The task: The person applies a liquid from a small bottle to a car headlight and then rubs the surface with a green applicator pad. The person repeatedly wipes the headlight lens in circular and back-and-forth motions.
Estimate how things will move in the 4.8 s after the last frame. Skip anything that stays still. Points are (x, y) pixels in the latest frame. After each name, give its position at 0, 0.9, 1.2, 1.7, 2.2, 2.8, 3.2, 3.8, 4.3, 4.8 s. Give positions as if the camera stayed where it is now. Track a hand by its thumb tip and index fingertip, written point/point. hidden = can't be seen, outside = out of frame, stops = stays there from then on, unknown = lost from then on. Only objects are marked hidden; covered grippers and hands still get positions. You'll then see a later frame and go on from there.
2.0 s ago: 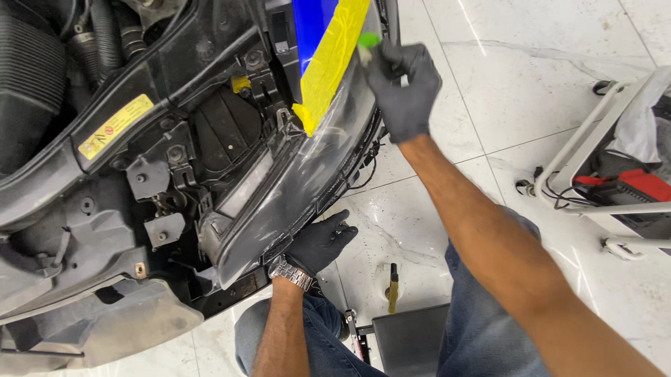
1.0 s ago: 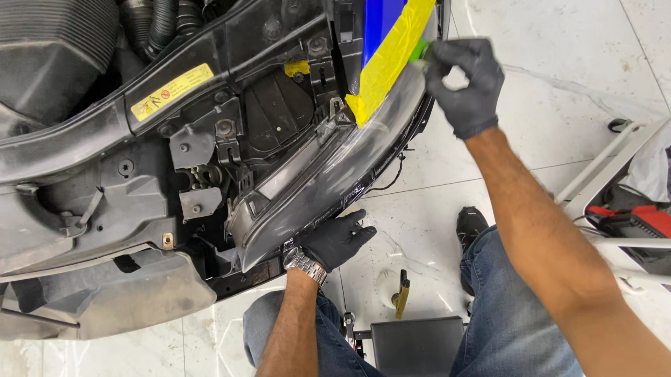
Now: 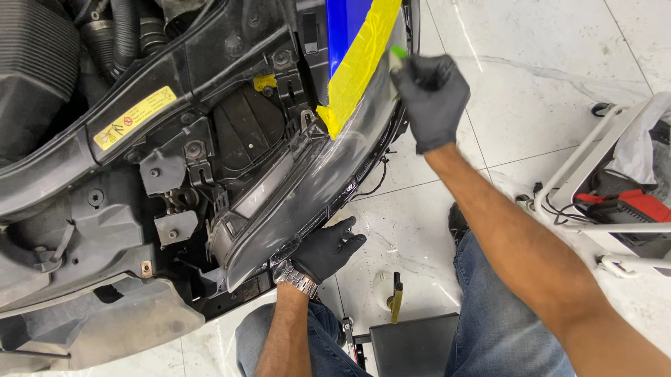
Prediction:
green and beige pad: (397, 58) (406, 29) (382, 87) (385, 92) (387, 79) (400, 44) (341, 142) (343, 152) (390, 124) (375, 145)
left hand: (362, 239)/(354, 220) (355, 236)/(350, 216) (349, 241)/(348, 226) (344, 248)/(343, 231) (337, 254)/(343, 237) (338, 258)/(344, 239) (330, 266)/(330, 248) (319, 270)/(321, 253) (326, 266)/(327, 246) (320, 262)/(324, 247)
right hand: (395, 68)/(408, 68) (410, 5)/(428, 5) (387, 62)/(410, 66) (394, 60)/(414, 70) (395, 56)/(414, 64) (411, 14)/(431, 29) (343, 143)/(357, 149) (341, 163)/(353, 169) (386, 128)/(397, 132) (369, 149)/(382, 155)

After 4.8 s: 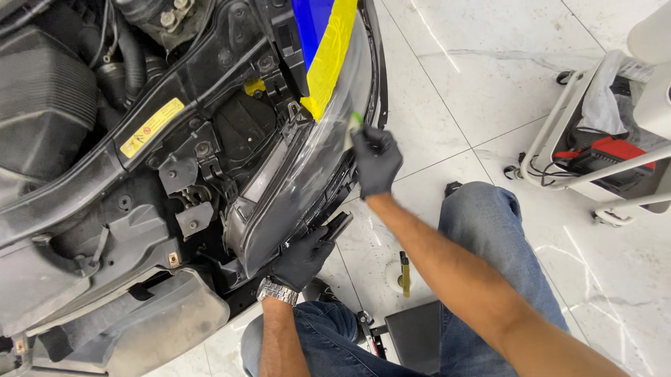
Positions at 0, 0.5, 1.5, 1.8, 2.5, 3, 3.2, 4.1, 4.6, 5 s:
green and beige pad: (354, 126) (346, 123) (364, 89) (362, 91) (367, 79) (357, 75) (360, 77) (373, 50) (348, 80) (369, 53)
left hand: (325, 243)/(328, 232) (334, 246)/(333, 231) (340, 242)/(338, 227) (338, 240)/(339, 227) (344, 240)/(343, 226) (344, 237)/(348, 216) (353, 238)/(350, 226) (346, 236)/(348, 218) (346, 232)/(347, 216) (350, 234)/(348, 224)
right hand: (350, 130)/(362, 133) (340, 132)/(355, 131) (361, 98)/(371, 96) (360, 103)/(371, 101) (368, 89)/(375, 84) (361, 89)/(369, 85) (355, 89)/(370, 85) (375, 60)/(384, 51) (345, 95)/(356, 88) (367, 64)/(381, 59)

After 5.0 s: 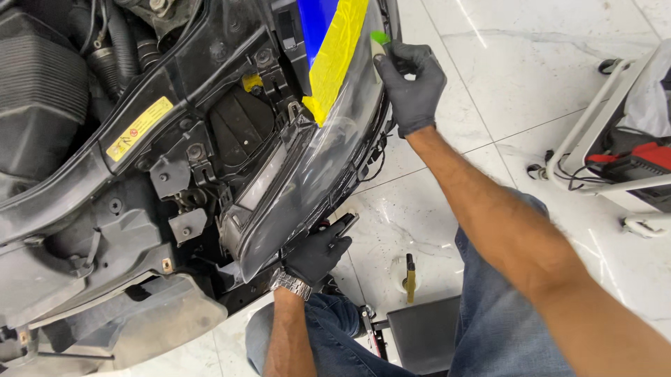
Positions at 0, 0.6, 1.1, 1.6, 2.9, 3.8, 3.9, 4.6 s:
green and beige pad: (379, 44) (368, 83) (359, 122) (357, 106) (356, 84) (383, 40) (368, 51) (363, 74)
left hand: (348, 240)/(348, 227) (347, 241)/(349, 224) (346, 237)/(344, 221) (348, 239)/(346, 225) (346, 239)/(345, 222) (345, 236)/(354, 215) (347, 236)/(355, 215) (352, 234)/(351, 221)
right hand: (376, 56)/(391, 51) (368, 97)/(381, 95) (359, 135)/(370, 131) (350, 118)/(369, 110) (356, 98)/(367, 95) (379, 58)/(387, 51) (375, 67)/(379, 59) (363, 89)/(372, 84)

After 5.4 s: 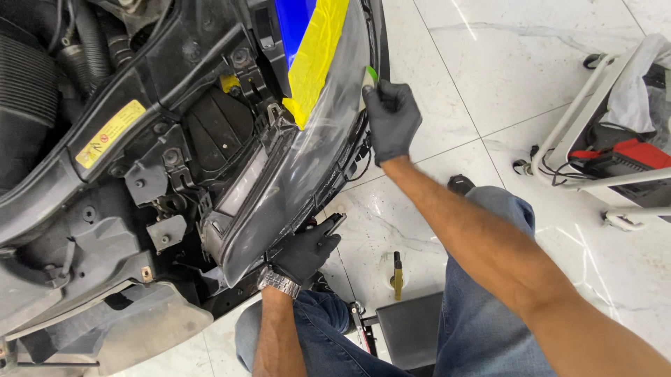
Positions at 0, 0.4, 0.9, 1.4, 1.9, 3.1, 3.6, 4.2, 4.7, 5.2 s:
green and beige pad: (370, 79) (338, 74) (353, 42) (357, 45) (350, 63) (331, 104) (329, 103) (336, 183) (334, 209) (327, 218)
left hand: (338, 238)/(339, 221) (339, 239)/(339, 220) (335, 237)/(341, 214) (336, 236)/(341, 212) (346, 239)/(343, 221) (338, 239)/(336, 225) (338, 236)/(334, 219) (331, 190)/(322, 178) (340, 220)/(333, 211) (328, 223)/(319, 206)
right hand: (366, 87)/(377, 88) (348, 82)/(359, 75) (358, 55)/(365, 48) (361, 59)/(366, 56) (352, 79)/(359, 72) (330, 120)/(347, 115) (326, 117)/(346, 114) (343, 192)/(354, 176) (347, 224)/(354, 216) (351, 222)/(345, 215)

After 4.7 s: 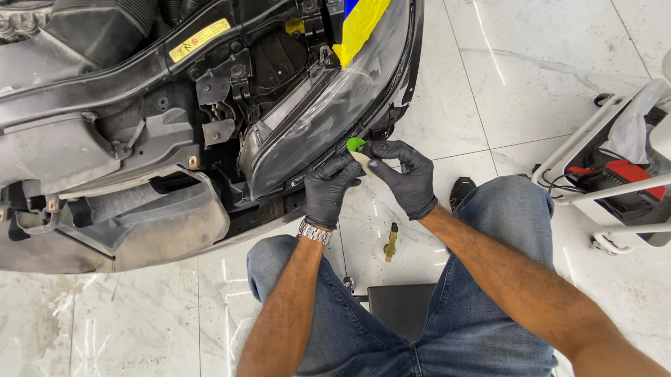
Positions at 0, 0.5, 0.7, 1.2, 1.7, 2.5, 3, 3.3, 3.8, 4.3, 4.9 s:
green and beige pad: (358, 151) (350, 157) (350, 158) (350, 161) (346, 167) (343, 162) (348, 169) (344, 165) (348, 165) (357, 91) (382, 74)
left hand: (359, 163)/(355, 156) (350, 163)/(344, 153) (351, 167)/(345, 158) (354, 175)/(342, 163) (353, 185)/(337, 168) (356, 174)/(334, 146) (359, 180)/(343, 154) (355, 176)/(336, 150) (360, 178)/(343, 152) (334, 173)/(316, 149) (337, 169)/(323, 144)
right hand: (366, 161)/(373, 156) (370, 160)/(367, 153) (367, 164)/(367, 154) (369, 171)/(368, 161) (367, 177)/(365, 168) (351, 180)/(354, 150) (356, 185)/(355, 157) (351, 181)/(355, 155) (357, 179)/(357, 156) (352, 107)/(367, 102) (375, 88)/(387, 86)

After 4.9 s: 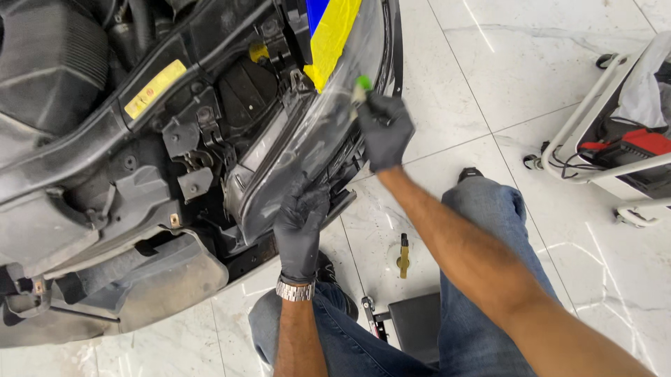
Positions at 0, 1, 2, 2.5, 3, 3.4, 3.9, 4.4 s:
green and beige pad: (361, 89) (372, 92) (326, 122) (366, 105) (372, 88) (354, 79) (340, 86) (355, 94)
left hand: (327, 202)/(308, 177) (333, 204)/(314, 174) (334, 207)/(320, 180) stops
right hand: (356, 104)/(368, 101) (369, 105)/(380, 103) (320, 140)/(335, 134) (361, 116)/(374, 114) (365, 100)/(378, 101) (349, 95)/(363, 91) (338, 102)/(349, 93) (349, 113)/(361, 110)

